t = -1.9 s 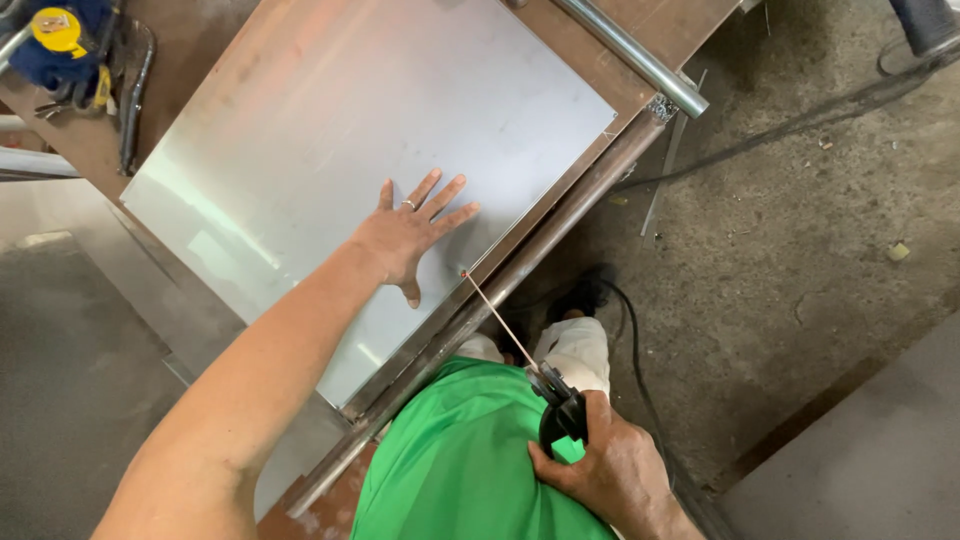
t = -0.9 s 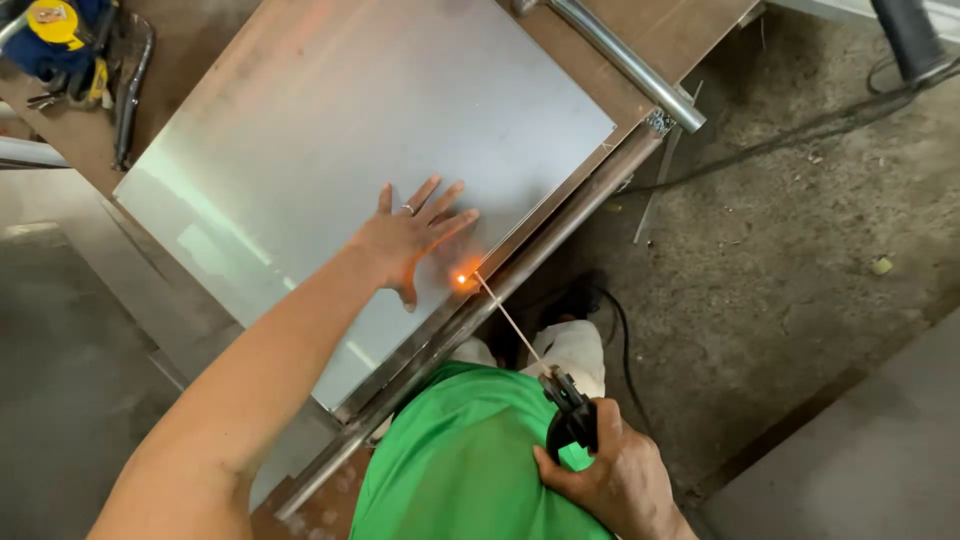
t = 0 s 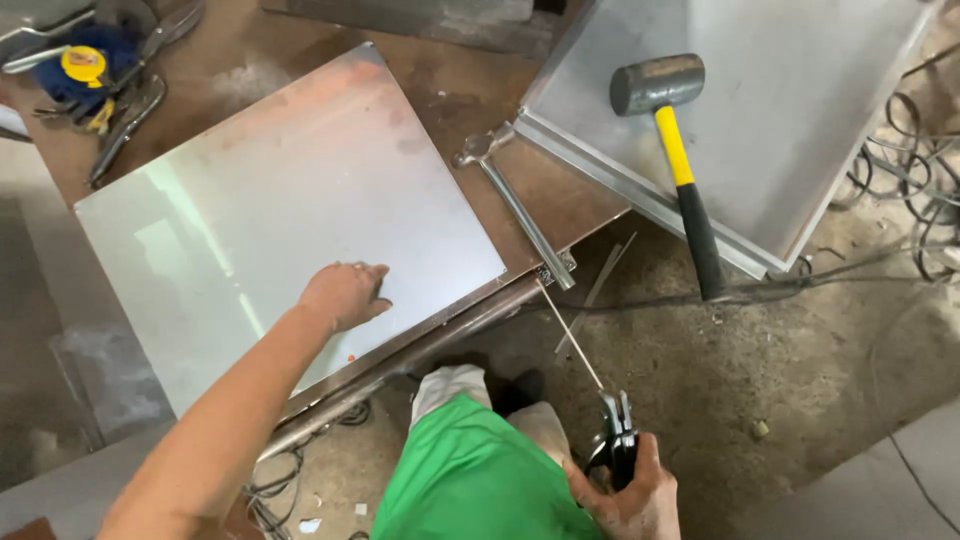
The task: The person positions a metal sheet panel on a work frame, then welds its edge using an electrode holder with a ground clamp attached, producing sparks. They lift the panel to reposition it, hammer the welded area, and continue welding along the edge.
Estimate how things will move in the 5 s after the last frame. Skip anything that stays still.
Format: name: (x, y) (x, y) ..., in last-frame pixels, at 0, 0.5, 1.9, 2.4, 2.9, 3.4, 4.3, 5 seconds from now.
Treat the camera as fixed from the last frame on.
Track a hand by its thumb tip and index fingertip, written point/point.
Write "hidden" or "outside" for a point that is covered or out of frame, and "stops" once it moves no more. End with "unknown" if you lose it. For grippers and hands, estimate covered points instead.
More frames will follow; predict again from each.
black electrode holder with welding rod: (619, 447) (644, 320) (555, 196) (549, 189) (547, 190) (547, 189) (551, 192) (575, 239)
ball-peen hammer with steel handle: (513, 202) (513, 200) (415, 161) (417, 154) stops
left hand: (382, 305)/(379, 275) (513, 182)/(487, 194) (431, 171)/(406, 181) (433, 164)/(409, 179) (433, 164)/(409, 180) (433, 165)/(408, 180) (434, 160)/(405, 178) (435, 158)/(408, 172)
right hand: (569, 460)/(617, 448) (600, 345)/(646, 333) (536, 228)/(571, 196) (530, 223)/(563, 192) (529, 223)/(562, 195) (529, 222)/(561, 193) (531, 224)/(565, 193) (544, 273)/(586, 250)

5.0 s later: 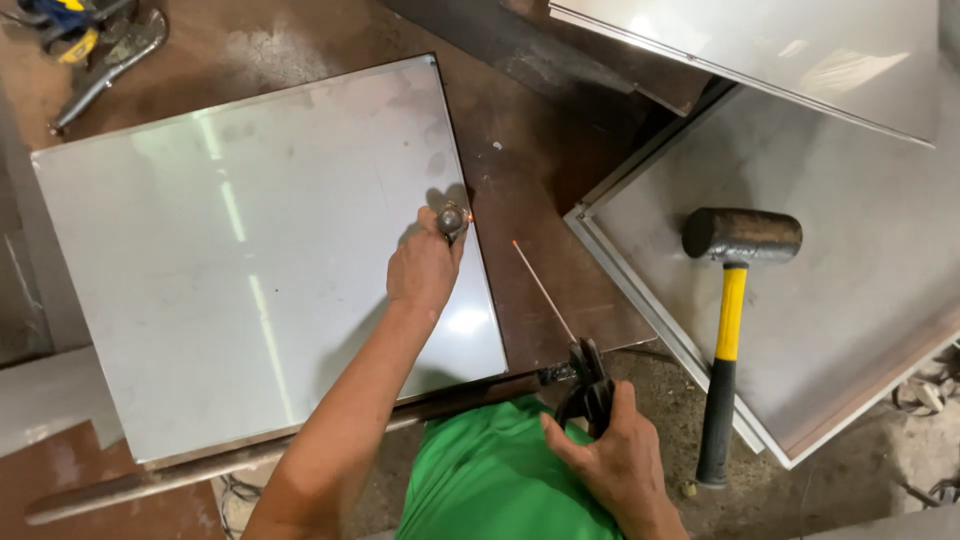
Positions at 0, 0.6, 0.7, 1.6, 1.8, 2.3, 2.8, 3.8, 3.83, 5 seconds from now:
black electrode holder with welding rod: (591, 390) (527, 534) outside outside outside outside outside outside outside outside
ball-peen hammer with steel handle: (449, 226) (349, 487) (325, 534) outside outside outside (151, 267) (112, 298) (108, 298) (91, 296)
left hand: (465, 227)/(431, 230) (361, 495)/(333, 479) (338, 538)/(311, 525) outside outside outside (144, 288)/(175, 264) (86, 305)/(134, 295) (83, 305)/(130, 294) (75, 306)/(113, 291)
right hand: (547, 420)/(599, 406) outside outside outside outside (154, 533)/outside outside outside outside outside

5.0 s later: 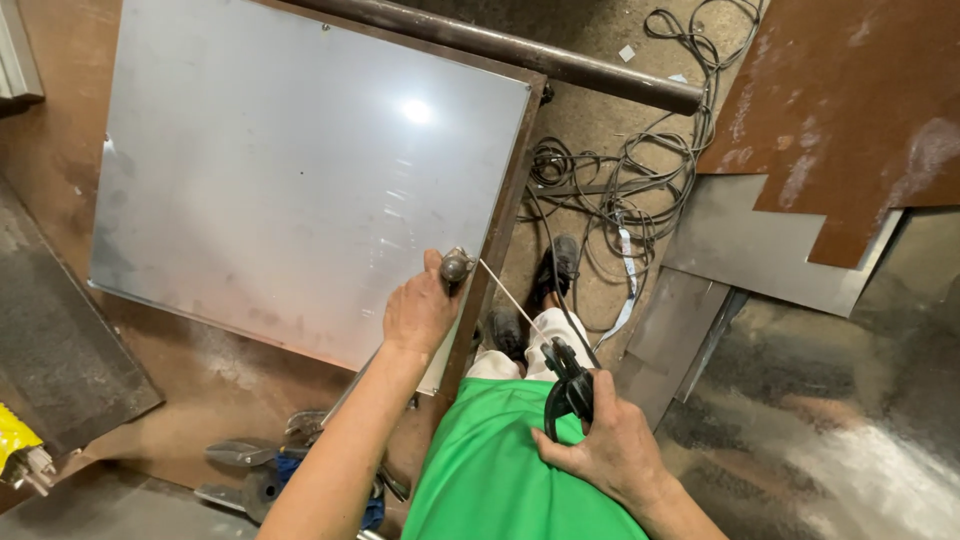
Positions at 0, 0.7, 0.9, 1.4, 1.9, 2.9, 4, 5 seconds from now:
black electrode holder with welding rod: (573, 387) (570, 382) (571, 382) (568, 381) (568, 382) (577, 380) (602, 402) (366, 537)
ball-peen hammer with steel handle: (451, 273) (452, 271) (453, 271) (451, 271) (452, 273) (452, 268) (326, 491) (45, 359)
left hand: (467, 273)/(434, 267) (469, 274)/(433, 266) (469, 273)/(433, 265) (468, 272)/(434, 269) (469, 274)/(433, 266) (468, 273)/(433, 266) (315, 413)/(337, 405) (71, 376)/(61, 351)
right hand: (538, 433)/(580, 390) (536, 431)/(577, 382) (535, 431)/(574, 380) (536, 429)/(573, 380) (535, 428)/(573, 378) (539, 428)/(586, 395) (614, 429)/(601, 419) outside/(383, 526)

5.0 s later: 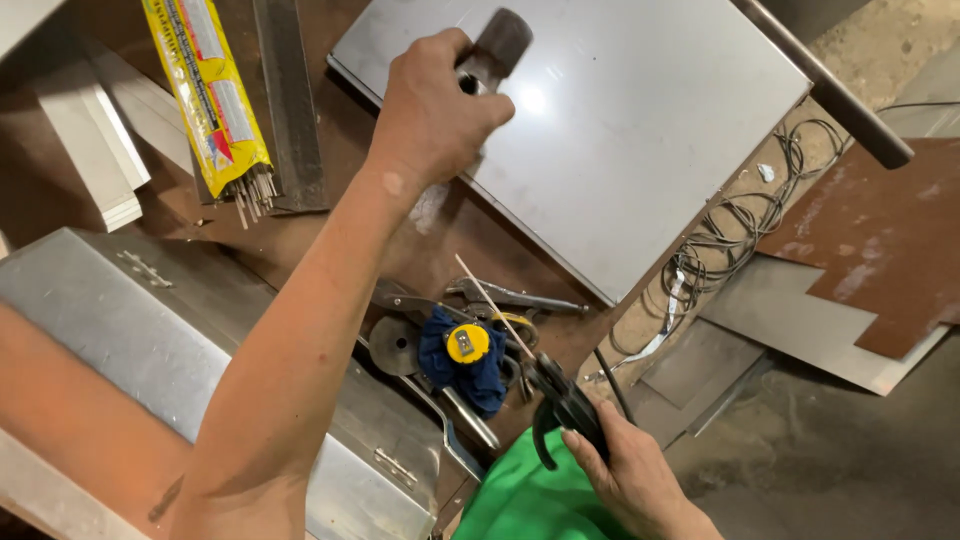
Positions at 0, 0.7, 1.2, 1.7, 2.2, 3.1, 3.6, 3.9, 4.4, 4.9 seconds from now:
black electrode holder with welding rod: (567, 405) (491, 336) (482, 330) (505, 324) (498, 317) (501, 313) (497, 317) (500, 318) (552, 389) (588, 437)
ball-peen hammer with steel handle: (477, 75) (528, 88) (513, 100) (558, 116) (559, 113) (568, 112) (564, 113) (569, 114) (555, 121) (646, 195)
left hand: (500, 101)/(480, 78) (522, 116)/(515, 82) (511, 130)/(495, 114) (542, 146)/(529, 127) (541, 144)/(533, 125) (549, 145)/(540, 124) (547, 146)/(539, 126) (551, 148)/(543, 125) (545, 149)/(530, 133) (642, 228)/(620, 206)
right hand: (572, 434)/(584, 402) (503, 376)/(509, 308) (496, 373)/(501, 310) (510, 359)/(528, 300) (505, 349)/(521, 293) (503, 348)/(520, 289) (503, 353)/(520, 295) (506, 355)/(525, 297) (561, 423)/(574, 363) (598, 476)/(611, 414)

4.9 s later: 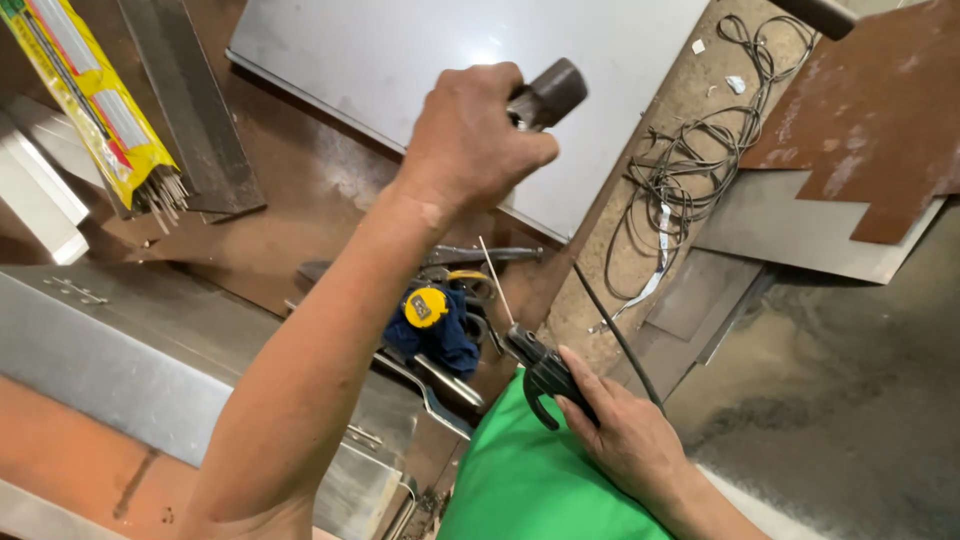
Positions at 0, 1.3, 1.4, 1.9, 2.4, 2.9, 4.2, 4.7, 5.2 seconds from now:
black electrode holder with welding rod: (547, 372) (541, 322) (540, 327) (535, 319) stops
ball-peen hammer with steel handle: (530, 106) (580, 127) (578, 142) (593, 134) (597, 134) (586, 127) stops
left hand: (533, 142)/(510, 125) (571, 160)/(555, 138) (572, 164)/(557, 141) (581, 166)/(564, 142) (583, 166)/(567, 143) (580, 156)/(560, 135) (574, 157)/(556, 134) stops
right hand: (563, 407)/(566, 344) (548, 356)/(560, 299) (548, 357)/(560, 301) (544, 352)/(555, 296) stops

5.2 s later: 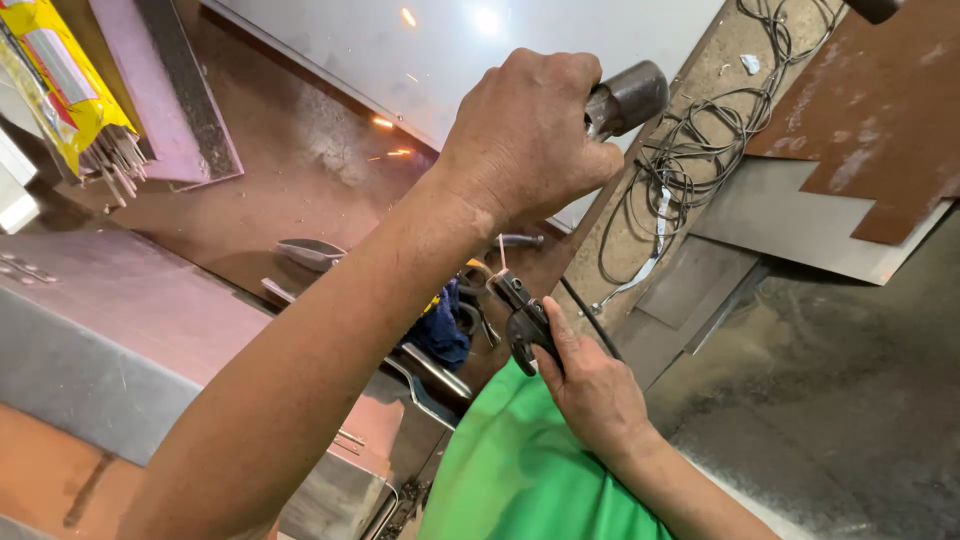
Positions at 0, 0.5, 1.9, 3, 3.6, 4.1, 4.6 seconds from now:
black electrode holder with welding rod: (528, 321) (530, 325) (346, 189) (303, 160) (325, 156) stops
ball-peen hammer with steel handle: (605, 110) (606, 105) outside outside outside outside outside
left hand: (593, 145)/(572, 116) (592, 144)/(573, 116) outside outside outside outside outside
right hand: (537, 355)/(552, 294) (538, 359)/(552, 300) (361, 221)/(362, 147) (316, 191)/(319, 118) (333, 190)/(340, 119) stops

